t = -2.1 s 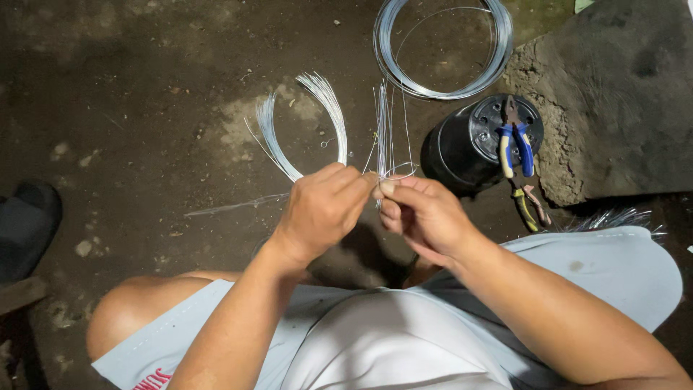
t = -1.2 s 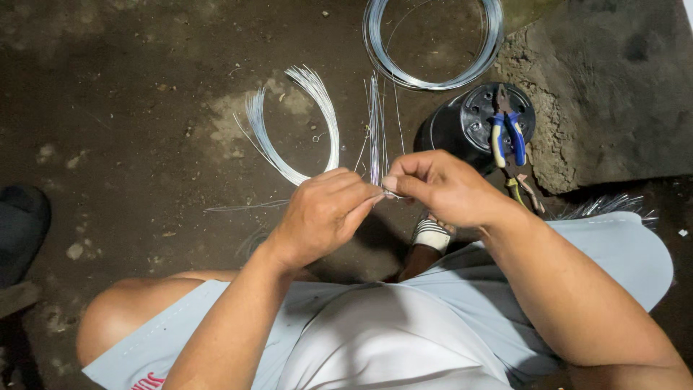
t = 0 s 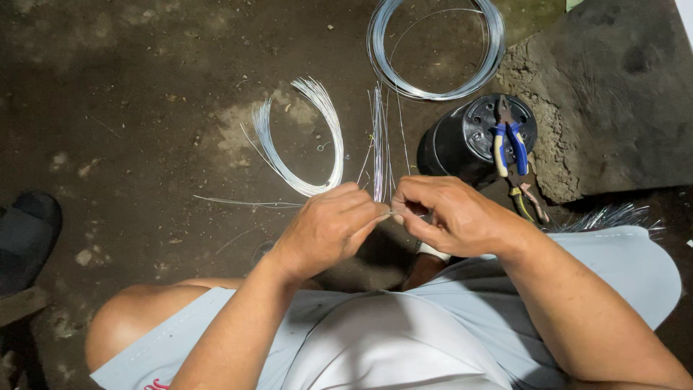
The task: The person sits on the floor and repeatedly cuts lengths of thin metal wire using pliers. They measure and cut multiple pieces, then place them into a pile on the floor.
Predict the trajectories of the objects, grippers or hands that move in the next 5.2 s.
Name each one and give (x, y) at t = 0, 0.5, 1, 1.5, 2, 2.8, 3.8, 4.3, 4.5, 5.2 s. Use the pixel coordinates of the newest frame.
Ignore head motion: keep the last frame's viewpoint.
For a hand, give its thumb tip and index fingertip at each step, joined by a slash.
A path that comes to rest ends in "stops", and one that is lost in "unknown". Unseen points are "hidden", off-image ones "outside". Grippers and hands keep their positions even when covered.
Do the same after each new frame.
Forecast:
blue and cream handled pliers: (507, 134) (507, 134) (507, 134) (507, 134) (501, 132) (385, 193) (378, 194) (384, 203) (378, 202) (369, 200)
twisted bunch of long wire strands: (298, 206) (296, 202) (315, 107) (407, 88) (408, 80) (382, 74) (386, 80) (412, 95) (403, 95) (393, 92)
left hand: (374, 223)/(380, 211) (381, 218)/(381, 211) (374, 188)/(363, 170) (383, 188)/(385, 174) (359, 174)/(361, 160) (334, 172)/(336, 150) (331, 178)/(331, 168) (335, 180)/(344, 186) (334, 178)/(341, 180) (337, 176)/(351, 186)
right hand: (401, 218)/(406, 212) (402, 214)/(405, 207) (403, 174)/(400, 171) (412, 163)/(412, 160) (491, 148)/(529, 126) (394, 208)/(393, 198) (389, 211)/(401, 211) (392, 217)/(393, 214) (383, 216)/(383, 207) (377, 214)/(374, 200)

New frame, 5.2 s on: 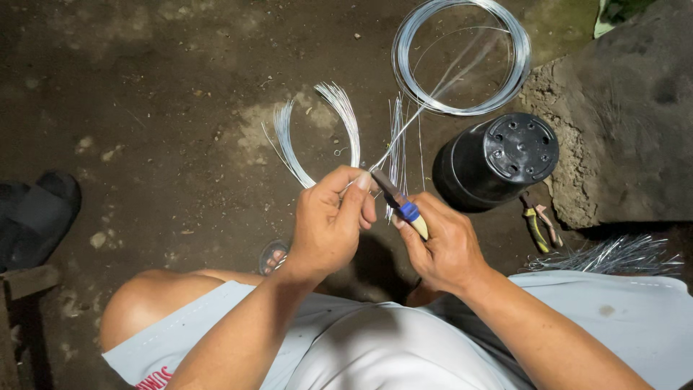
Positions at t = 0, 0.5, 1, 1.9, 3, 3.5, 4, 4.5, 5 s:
blue and cream handled pliers: (404, 208) (405, 206) (403, 204) (408, 212) (409, 207) (408, 211) (411, 209) (422, 213) (485, 136)
twisted bunch of long wire strands: (431, 100) (448, 105) (446, 96) (465, 107) (462, 100) (478, 106) (487, 106) (502, 113) (439, 94)
left hand: (365, 179)/(377, 191) (361, 181)/(377, 193) (362, 181)/(377, 195) (362, 181)/(373, 200) (364, 184)/(373, 203) (366, 188)/(374, 206) (369, 193)/(379, 211) (376, 200)/(382, 221) (388, 192)/(413, 198)
right hand: (400, 221)/(398, 207) (402, 221)/(399, 202) (400, 220)/(396, 204) (399, 226)/(398, 213) (410, 225)/(408, 219) (401, 224)/(403, 217) (412, 225)/(408, 211) (418, 221)/(421, 212) (473, 156)/(487, 153)

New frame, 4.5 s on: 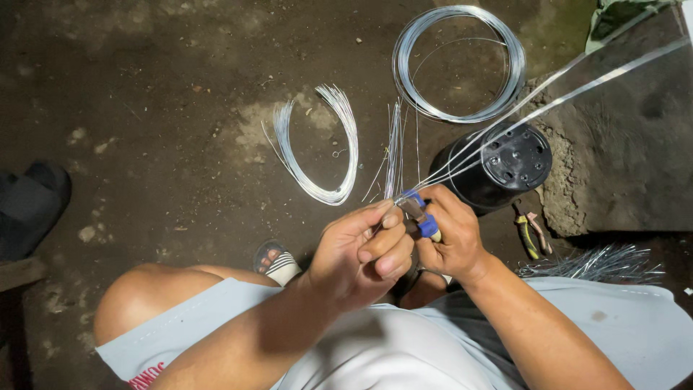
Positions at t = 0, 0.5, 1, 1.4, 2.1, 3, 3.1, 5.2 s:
blue and cream handled pliers: (422, 217) (481, 144) (511, 155) (528, 166) stops
twisted bunch of long wire strands: (504, 121) (442, 101) (509, 107) (507, 114) (439, 114) (335, 131) (332, 130) hidden
left hand: (379, 202)/(384, 223) (389, 196)/(414, 201) (404, 206)/(411, 194) (409, 208)/(412, 202) (401, 208)/(403, 206) (349, 144)/(362, 142) (340, 135)/(356, 135) (339, 194)/(337, 190)
right hand: (417, 225)/(421, 216) (470, 163)/(483, 160) (498, 165)/(527, 157) (429, 198)/(424, 192) (411, 191)/(409, 197) (397, 222)/(401, 224) (399, 223)/(405, 225) unknown

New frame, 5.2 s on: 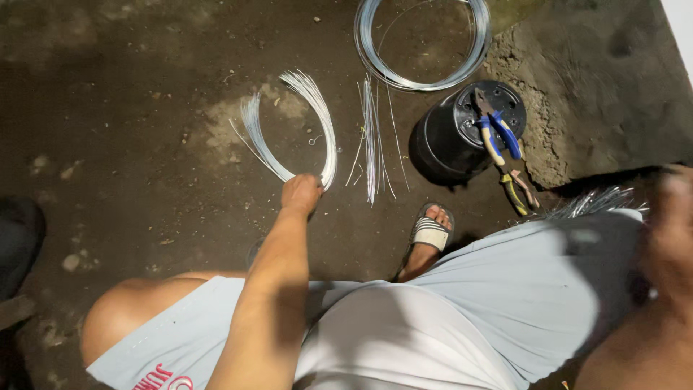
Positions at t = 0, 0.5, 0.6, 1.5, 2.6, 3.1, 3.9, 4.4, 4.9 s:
thin wire folded into a loop: hidden hidden hidden (378, 108) (337, 226) (345, 217) (320, 197) (322, 198) (344, 148)
left hand: (321, 189)/(319, 186) (335, 136)/(335, 129) (351, 138)/(352, 127) (245, 119)/(258, 104) (284, 119)/(293, 117) (307, 134)/(317, 129) (151, 162)/(173, 171) (105, 172)/(134, 176) (289, 152)/(256, 140)

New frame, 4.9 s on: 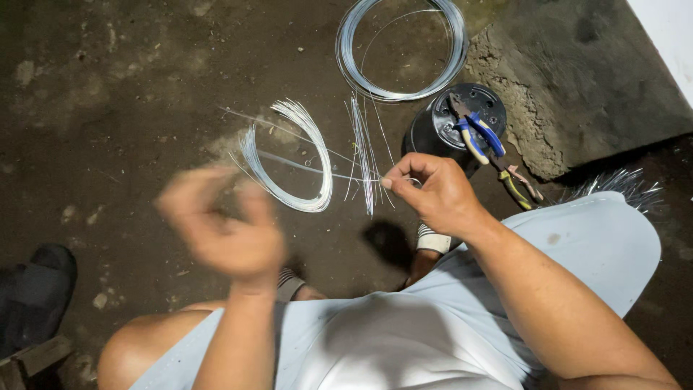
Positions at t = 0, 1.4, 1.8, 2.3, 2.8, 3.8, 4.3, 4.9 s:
thin wire folded into a loop: (323, 163) (305, 235) (321, 159) (289, 165) (313, 140) (340, 162) (370, 191) (441, 169)
left hand: (254, 180)/(221, 173) (364, 202)/(358, 206) (352, 198)/(354, 208) (358, 205)/(355, 206) (356, 200)/(358, 211) (365, 215)/(370, 227) (365, 202)/(363, 180) (379, 218)/(379, 211)
right hand: (390, 183)/(388, 185) (378, 206)/(380, 206) (376, 208)/(367, 197) (372, 203)/(371, 208) (376, 217)/(370, 201) (377, 222)/(379, 216) (383, 190)/(388, 189) (526, 76)/(534, 112)

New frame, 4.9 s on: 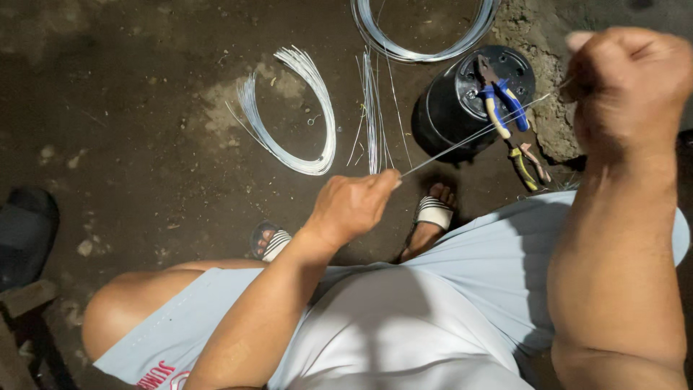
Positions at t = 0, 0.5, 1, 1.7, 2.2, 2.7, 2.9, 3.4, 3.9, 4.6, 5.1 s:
thin wire folded into a loop: (466, 141) (319, 76) (293, 62) (291, 47) (270, 32) (253, 36) (227, 20) (219, 2) (238, 19) (257, 24) (321, 60)
single thin wire strand: (397, 110) (397, 110) (397, 110) (397, 110) (397, 110) (397, 110) (386, 93) outside outside (309, 12) (312, 80)
left hand: (391, 188)/(392, 181) (327, 134)/(346, 135) (317, 131)/(325, 109) (308, 126)/(327, 116) (294, 119)/(317, 106) (282, 121)/(298, 95) (267, 112)/(286, 87) (264, 103)/(286, 75) (275, 106)/(297, 84) (290, 104)/(311, 89) (327, 125)/(350, 110)
right hand: (582, 40)/(584, 83) (415, 146)/(416, 139) (413, 176)/(415, 172) (414, 162)/(418, 161) (416, 176)/(415, 175) (411, 173)/(415, 172) (428, 155)/(429, 152) (422, 111)/(421, 115) (421, 118)/(421, 118) (413, 124)/(414, 123) (355, 174)/(352, 182)

